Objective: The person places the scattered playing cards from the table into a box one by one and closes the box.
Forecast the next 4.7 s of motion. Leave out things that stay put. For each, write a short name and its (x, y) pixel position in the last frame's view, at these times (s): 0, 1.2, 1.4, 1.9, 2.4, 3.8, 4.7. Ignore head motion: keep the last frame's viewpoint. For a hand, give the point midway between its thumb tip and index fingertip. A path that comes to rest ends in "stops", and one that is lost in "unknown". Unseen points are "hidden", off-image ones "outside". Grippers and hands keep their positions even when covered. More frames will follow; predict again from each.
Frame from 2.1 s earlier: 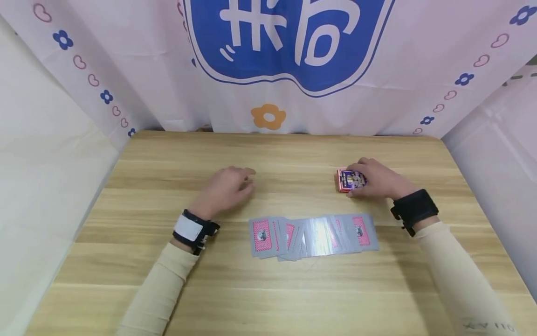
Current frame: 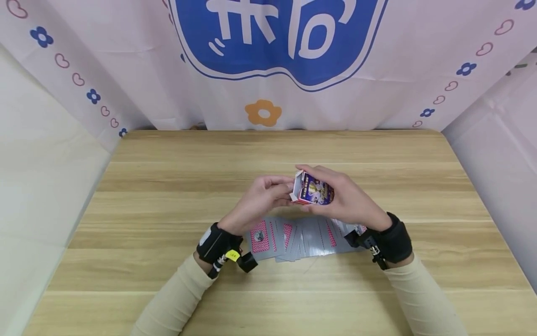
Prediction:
purple and red playing card box: (315, 189) (316, 190) (315, 187) (317, 190) (314, 191) (306, 199) (298, 206)
pink-backed playing card: (259, 237) (259, 237) (259, 237) (259, 237) (261, 237) (263, 202) (275, 202)
left hand: (289, 184) (292, 187) (291, 185) (277, 186) (254, 232) (261, 197) (273, 194)
right hand: (293, 187) (292, 188) (293, 188) (294, 190) (294, 192) (284, 201) (274, 207)

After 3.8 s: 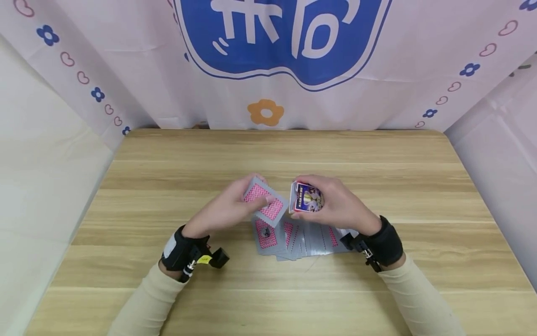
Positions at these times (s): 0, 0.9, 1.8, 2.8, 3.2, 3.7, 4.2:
purple and red playing card box: (308, 198) (300, 206) (306, 202) (309, 200) (309, 200) (308, 201) (305, 205)
pink-backed playing card: (265, 201) (277, 201) hidden hidden hidden hidden hidden
pink-backed playing card: (267, 233) (267, 233) (267, 233) (268, 232) (268, 232) (267, 216) (266, 199)
left hand: (263, 196) (275, 193) (277, 201) (261, 226) (260, 229) (265, 214) (262, 192)
right hand: (286, 200) (276, 206) (281, 203) (287, 200) (286, 201) (286, 202) (282, 206)

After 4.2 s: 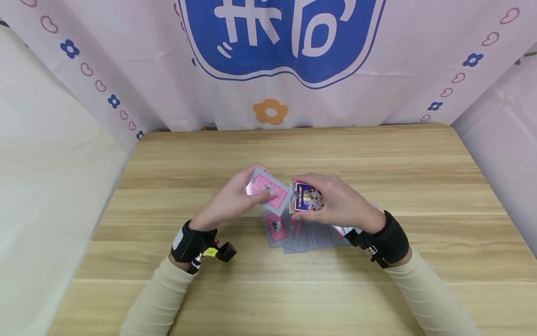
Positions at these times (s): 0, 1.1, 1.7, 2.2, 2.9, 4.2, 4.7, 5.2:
purple and red playing card box: (308, 198) (313, 191) (310, 198) (310, 197) (317, 191) (310, 195) (311, 195) (307, 199)
pink-backed playing card: (269, 192) (292, 188) hidden hidden hidden hidden hidden hidden
pink-backed playing card: (276, 227) (276, 227) (276, 227) (276, 227) (277, 226) (277, 225) (272, 200) (274, 191)
left hand: (266, 187) (271, 180) (285, 199) (285, 197) (269, 221) (275, 220) (269, 195) (271, 183)
right hand: (285, 199) (290, 191) (286, 199) (287, 197) (295, 190) (288, 196) (288, 196) (283, 201)

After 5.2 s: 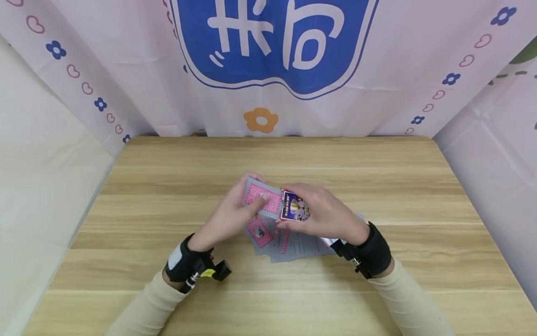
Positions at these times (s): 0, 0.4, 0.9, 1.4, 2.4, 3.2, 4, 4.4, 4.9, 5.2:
pink-backed playing card: (263, 199) (274, 202) (279, 203) hidden hidden hidden hidden hidden hidden hidden
pink-backed playing card: (260, 232) (260, 232) (260, 232) (260, 232) (263, 225) (265, 195) (280, 199) (279, 203) hidden hidden
left hand: (260, 191) (266, 191) (265, 196) (261, 197) (259, 221) (259, 184) (258, 187) (269, 206) (269, 204) (262, 212)

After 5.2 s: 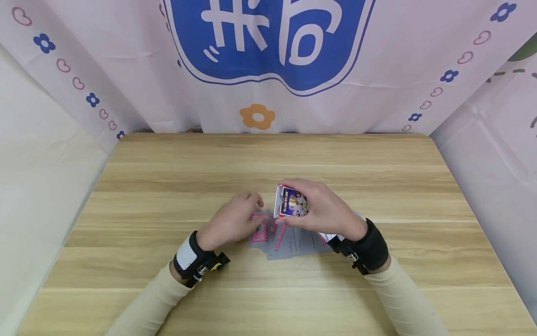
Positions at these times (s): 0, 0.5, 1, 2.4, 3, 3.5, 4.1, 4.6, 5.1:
pink-backed playing card: (259, 229) (259, 228) (258, 229) (269, 200) (277, 200) hidden hidden hidden hidden
left hand: (258, 211) (254, 225) (254, 232) (263, 193) (261, 197) (269, 204) (255, 216) (252, 229) (261, 223)

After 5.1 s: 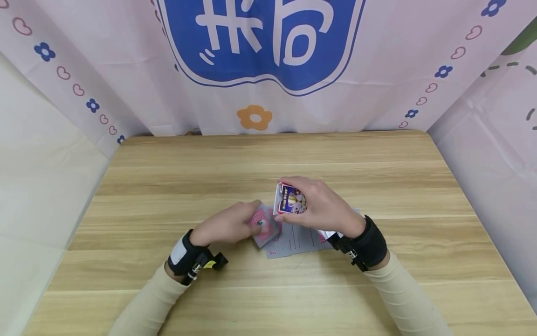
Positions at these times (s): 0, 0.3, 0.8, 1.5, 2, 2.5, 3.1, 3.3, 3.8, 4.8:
pink-backed playing card: (263, 225) (257, 194) (262, 190) (279, 194) (278, 198) hidden hidden hidden hidden hidden
pink-backed playing card: hidden (266, 223) (266, 223) (266, 223) (266, 223) (266, 223) (266, 223) (264, 223) (264, 223) (259, 191)
left hand: (259, 222) (250, 187) (253, 181) (256, 184) (269, 203) (262, 199) (259, 221) (257, 224) (259, 226) (252, 187)

